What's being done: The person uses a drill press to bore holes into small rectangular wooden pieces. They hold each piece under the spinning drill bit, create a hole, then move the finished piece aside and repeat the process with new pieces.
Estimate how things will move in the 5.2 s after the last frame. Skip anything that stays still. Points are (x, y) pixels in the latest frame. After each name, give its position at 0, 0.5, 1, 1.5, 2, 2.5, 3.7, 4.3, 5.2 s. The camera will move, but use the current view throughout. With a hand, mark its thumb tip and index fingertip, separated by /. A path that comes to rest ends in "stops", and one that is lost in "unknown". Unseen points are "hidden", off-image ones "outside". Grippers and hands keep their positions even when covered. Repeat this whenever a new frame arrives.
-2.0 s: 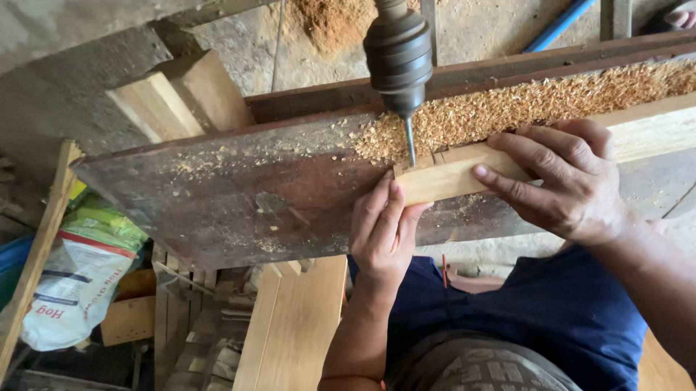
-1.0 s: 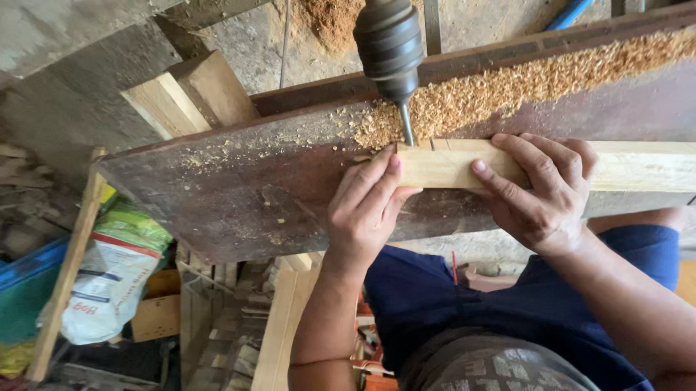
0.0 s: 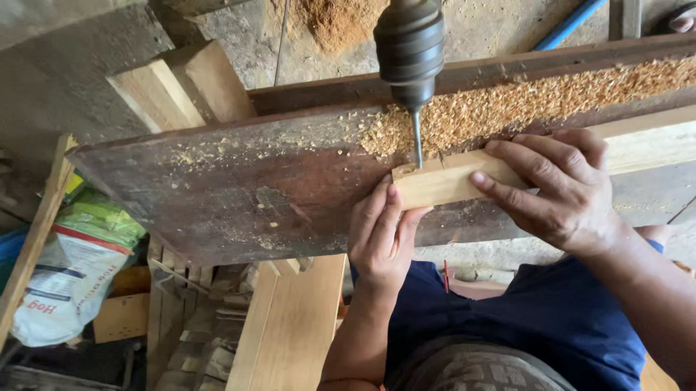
left hand: (424, 201)/(395, 184) (422, 198)/(396, 178) (425, 192)/(397, 172) (421, 189)/(396, 167) (421, 190)/(393, 167) (437, 191)/(405, 169) (430, 221)/(400, 213) (422, 200)/(400, 182) (429, 194)/(405, 176)
right hand: (481, 192)/(470, 175) (496, 188)/(474, 166) (491, 182)/(470, 161) (490, 175)/(471, 157) (491, 173)/(471, 160) (508, 158)/(483, 147) (486, 205)/(474, 194) (488, 187)/(467, 170) (485, 184)/(474, 160)

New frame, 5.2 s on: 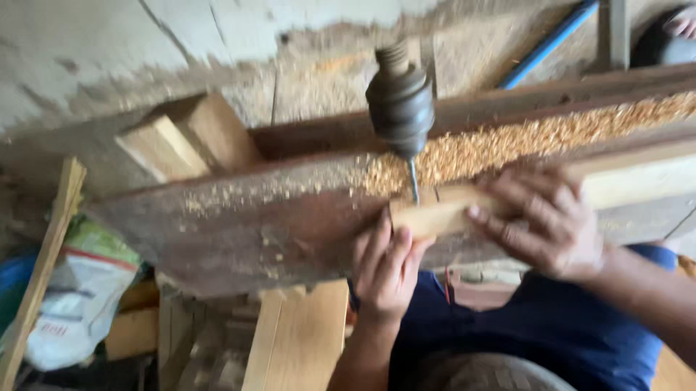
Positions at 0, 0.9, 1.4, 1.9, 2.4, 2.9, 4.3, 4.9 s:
left hand: (429, 234)/(406, 223) (423, 238)/(400, 225) (421, 232)/(399, 220) (434, 233)/(410, 221) (425, 249)/(403, 238) (420, 237)/(400, 229) (423, 232)/(404, 222) (420, 229)/(400, 216)

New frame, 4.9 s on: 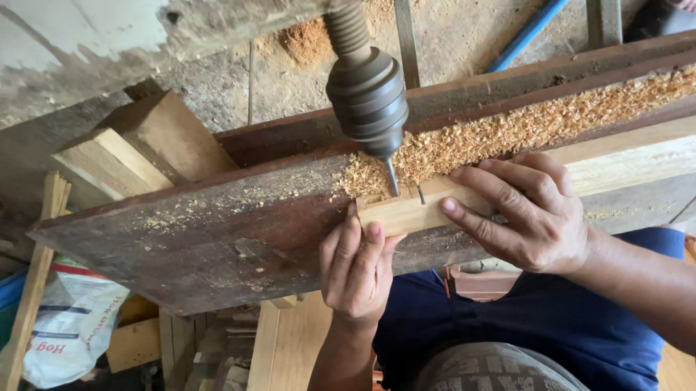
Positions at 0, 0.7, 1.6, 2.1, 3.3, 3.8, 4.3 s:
left hand: (402, 229)/(376, 219) (415, 225)/(390, 215) (405, 241)/(376, 235) (401, 248)/(378, 239) (399, 238)/(372, 231) (399, 237)/(371, 229) (397, 230)/(369, 222)
right hand: (470, 221)/(444, 199) (485, 205)/(458, 193) (466, 231)/(444, 212) (469, 232)/(446, 213) (461, 226)/(438, 209) stops

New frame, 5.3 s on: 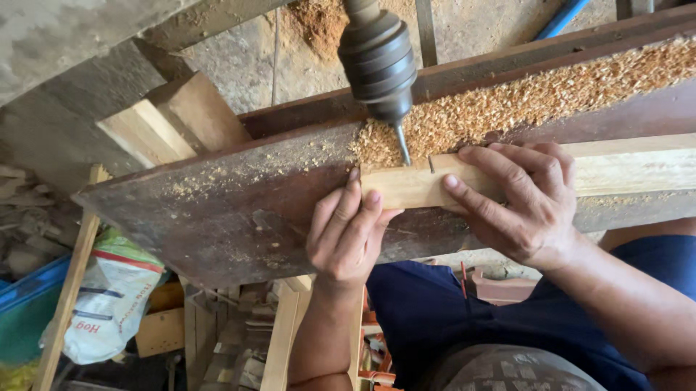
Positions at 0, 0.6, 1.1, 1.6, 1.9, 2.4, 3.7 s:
left hand: (398, 204)/(376, 188) (412, 221)/(388, 212) (439, 204)/(408, 194) (416, 208)/(390, 198) (428, 204)/(403, 189) (427, 200)/(406, 182) (408, 288)/(401, 283)
right hand: (460, 195)/(444, 175) (481, 200)/(452, 177) (497, 182)/(476, 162) (475, 184)/(448, 168) (487, 190)/(469, 172) (498, 182)/(477, 164) (589, 219)/(599, 205)

